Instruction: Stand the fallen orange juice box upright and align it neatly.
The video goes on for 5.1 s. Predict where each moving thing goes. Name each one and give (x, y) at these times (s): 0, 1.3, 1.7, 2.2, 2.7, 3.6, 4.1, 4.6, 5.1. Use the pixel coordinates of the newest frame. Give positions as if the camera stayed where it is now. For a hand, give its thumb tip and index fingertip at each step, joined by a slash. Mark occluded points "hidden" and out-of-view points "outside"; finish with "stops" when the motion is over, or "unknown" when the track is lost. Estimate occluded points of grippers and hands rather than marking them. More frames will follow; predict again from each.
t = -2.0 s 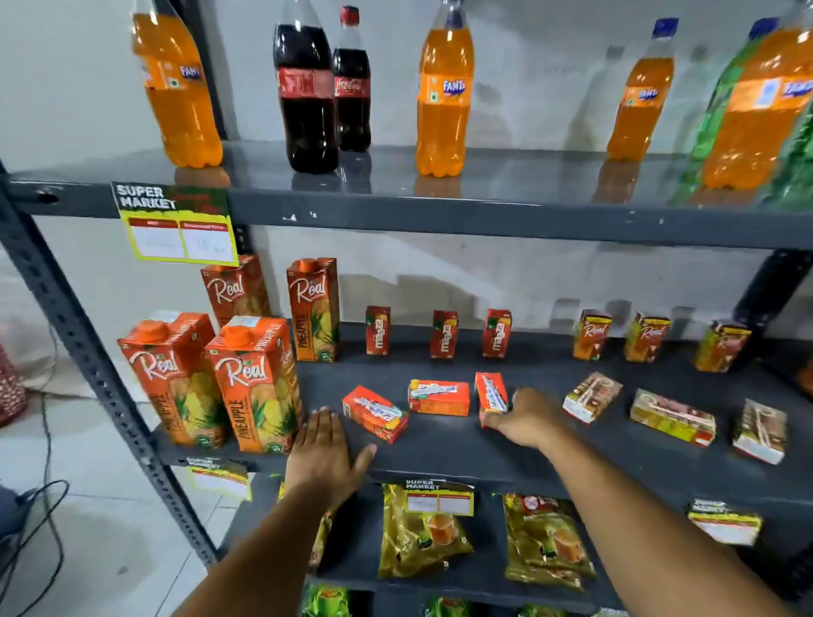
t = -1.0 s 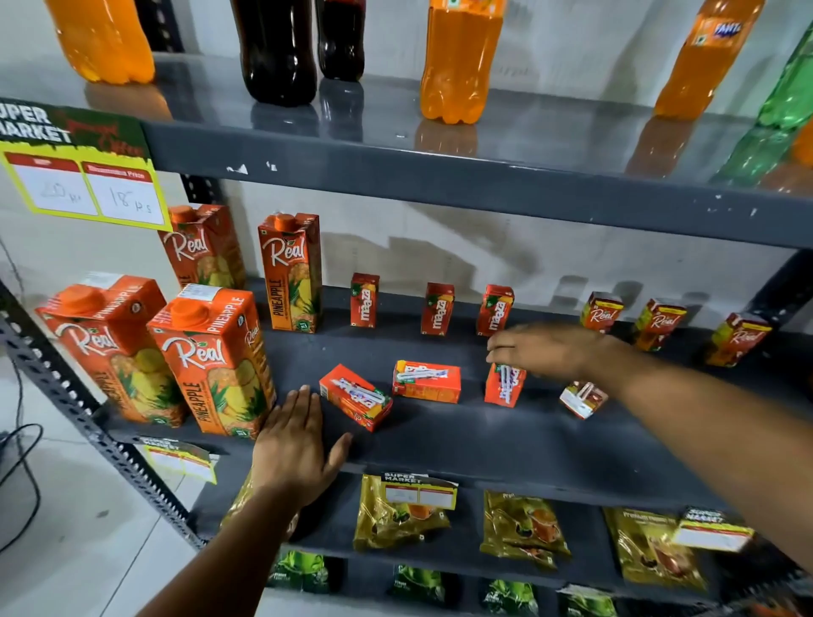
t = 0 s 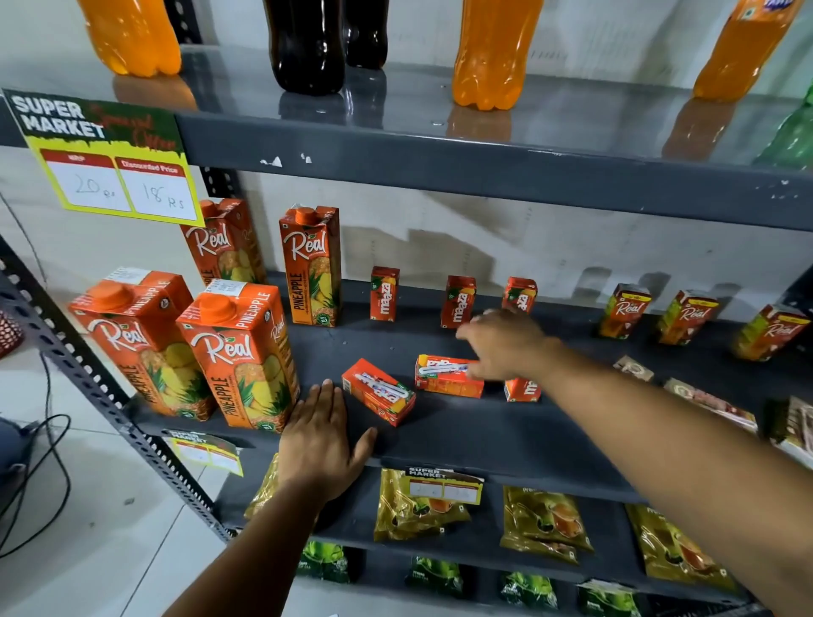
small orange Maaza juice box: (448, 375) (439, 360) (451, 367) (443, 370) (462, 372) stops
small orange Maaza juice box: (379, 391) (379, 391) (379, 391) (379, 391) (379, 391) (380, 371) (385, 368) (389, 366) (390, 360)
left hand: (370, 426)/(330, 397) (369, 428)/(332, 400) (369, 428)/(332, 397) (370, 427)/(333, 397) (370, 426)/(333, 399) (368, 428)/(332, 398) (370, 427)/(333, 396) (370, 428)/(332, 395) (395, 434)/(370, 396)
right hand: (464, 372)/(463, 342) (423, 382)/(455, 380) (419, 381)/(467, 385) (418, 349)/(458, 343) (477, 353)/(447, 351) (370, 349)/(372, 343) (392, 345)/(367, 337) (359, 340)/(403, 334) (538, 325)/(551, 303)

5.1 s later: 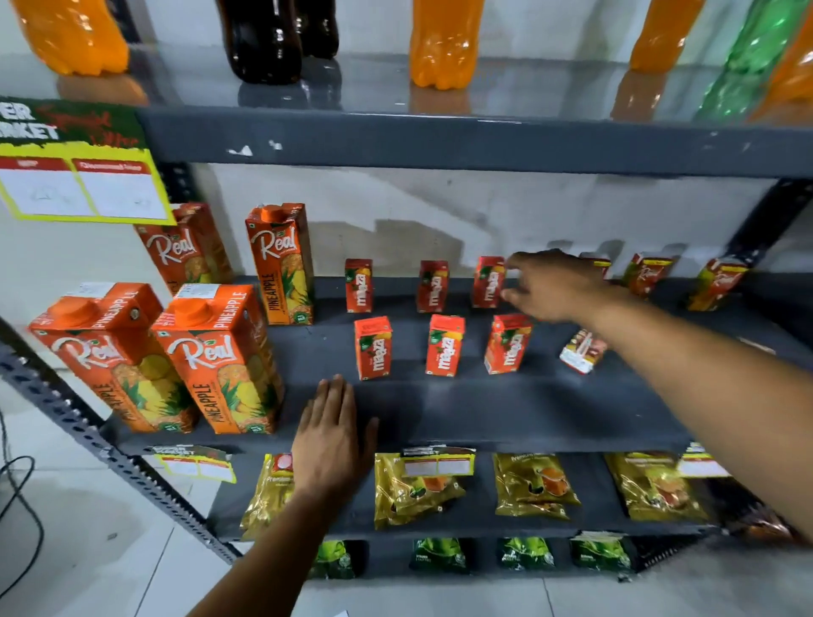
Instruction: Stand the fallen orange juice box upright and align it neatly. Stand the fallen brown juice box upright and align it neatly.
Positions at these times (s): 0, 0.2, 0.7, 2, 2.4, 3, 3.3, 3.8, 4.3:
small brown Real juice box: (669, 359) (669, 359) (669, 359) (705, 340) (715, 341) stops
small brown Real juice box: (733, 374) (733, 374) (733, 374) (733, 374) (733, 374) (747, 365) (763, 345) (768, 350) (784, 348)
left hand: (386, 418)/(357, 386) (502, 438)/(478, 410) (612, 405)/(569, 369) stops
right hand: (510, 296)/(519, 275) (626, 322)/(626, 294) (731, 376)/(720, 341) (695, 331)/(680, 309) (687, 296)/(707, 296) (728, 382)/(767, 386) outside/(775, 320) (802, 325)/(753, 319) (776, 343)/(781, 325)

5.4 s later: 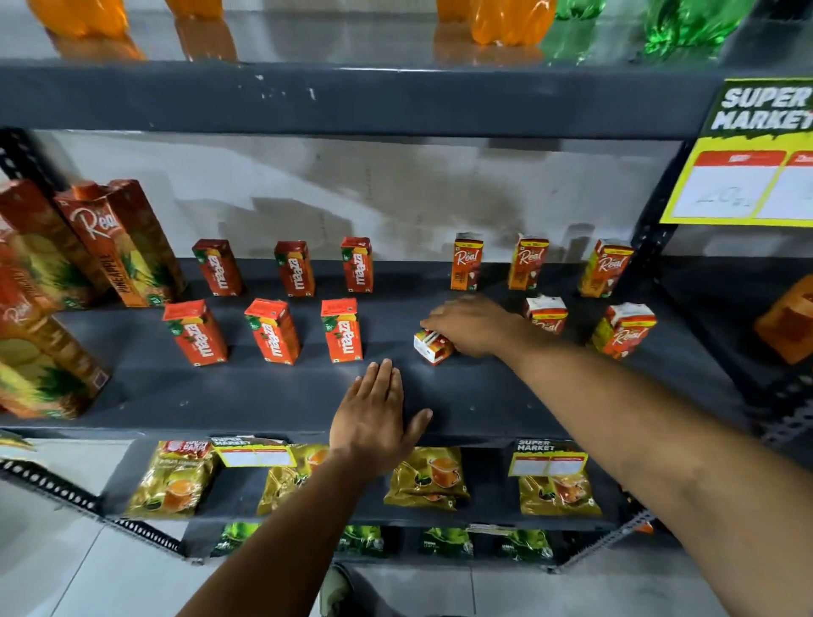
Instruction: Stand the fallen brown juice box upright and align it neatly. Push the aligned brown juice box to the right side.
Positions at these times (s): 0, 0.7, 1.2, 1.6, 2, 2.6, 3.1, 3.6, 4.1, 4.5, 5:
small brown Real juice box: (545, 318) (545, 318) (545, 318) (545, 318) (545, 318) (545, 318) (540, 322) (557, 367) (559, 375) stops
small brown Real juice box: (622, 329) (622, 329) (622, 329) (622, 329) (622, 329) (610, 330) (576, 328) (597, 369) (599, 376) stops
small brown Real juice box: (438, 342) (454, 325) (450, 335) (449, 335) (455, 331) (465, 325) (504, 327) (516, 364) (517, 372) stops
left hand: (426, 408)/(391, 363) (425, 407)/(392, 364) (426, 407)/(392, 363) (425, 407)/(392, 364) (427, 407)/(393, 363) (477, 363)/(463, 332) (527, 363)/(502, 336) (535, 406)/(522, 372) (535, 414)/(515, 376) (533, 415)/(514, 376) (493, 432)/(465, 354)
right hand: (446, 340)/(426, 322) (429, 333)/(469, 330) (416, 298)/(469, 290) (460, 326)/(443, 311) (506, 298)/(458, 261) (591, 365)/(594, 342) (546, 367)/(548, 338) (564, 414)/(565, 379) (563, 417)/(568, 382) (563, 418)/(569, 382) (646, 444)/(665, 389)

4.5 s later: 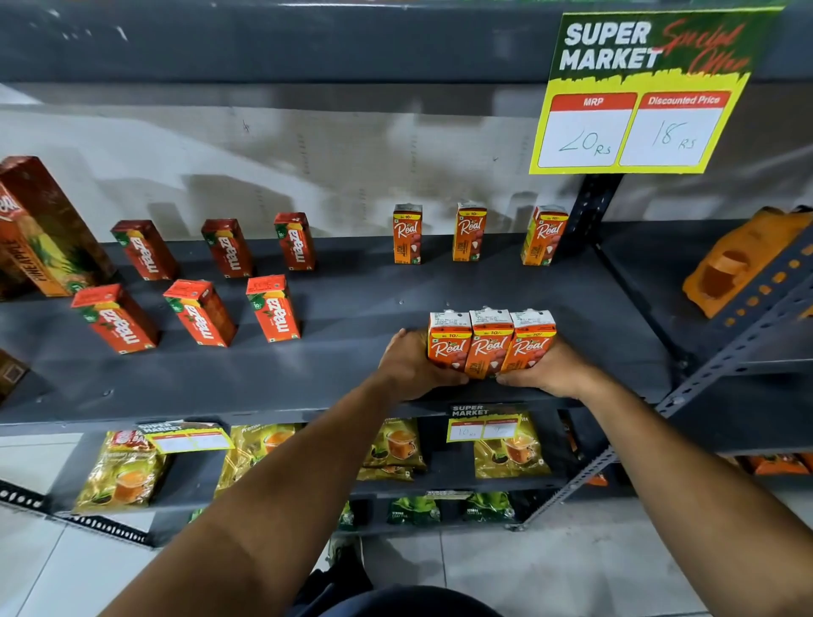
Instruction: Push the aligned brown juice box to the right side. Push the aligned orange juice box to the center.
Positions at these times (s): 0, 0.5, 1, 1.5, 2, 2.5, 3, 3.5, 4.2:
small orange Maaza juice box: (273, 308) (273, 308) (273, 308) (280, 308) (283, 307) (285, 308) (276, 311) (232, 314) (210, 362)
small orange Maaza juice box: (201, 313) (201, 313) (201, 313) (201, 313) (201, 313) (201, 313) (201, 313) (196, 313) (175, 363)
small orange Maaza juice box: (116, 318) (116, 318) (116, 318) (131, 300) (177, 312) (151, 302) (131, 316) (171, 315) (152, 364)
left hand: (467, 382)/(452, 346) (424, 400)/(400, 326) (146, 343)/(90, 316) (138, 322)/(104, 283) (169, 326)/(170, 293) (164, 326)/(135, 291) (151, 346)/(134, 300) (182, 348)/(184, 312) (163, 404)/(169, 359)
right hand: (496, 383)/(501, 347) (571, 402)/(586, 348) (340, 424)/(331, 380) (268, 345)/(289, 275) (265, 340)/(283, 313) (276, 339)/(289, 313) (268, 342)/(278, 317) (207, 357)/(233, 326) (182, 408)/(193, 368)

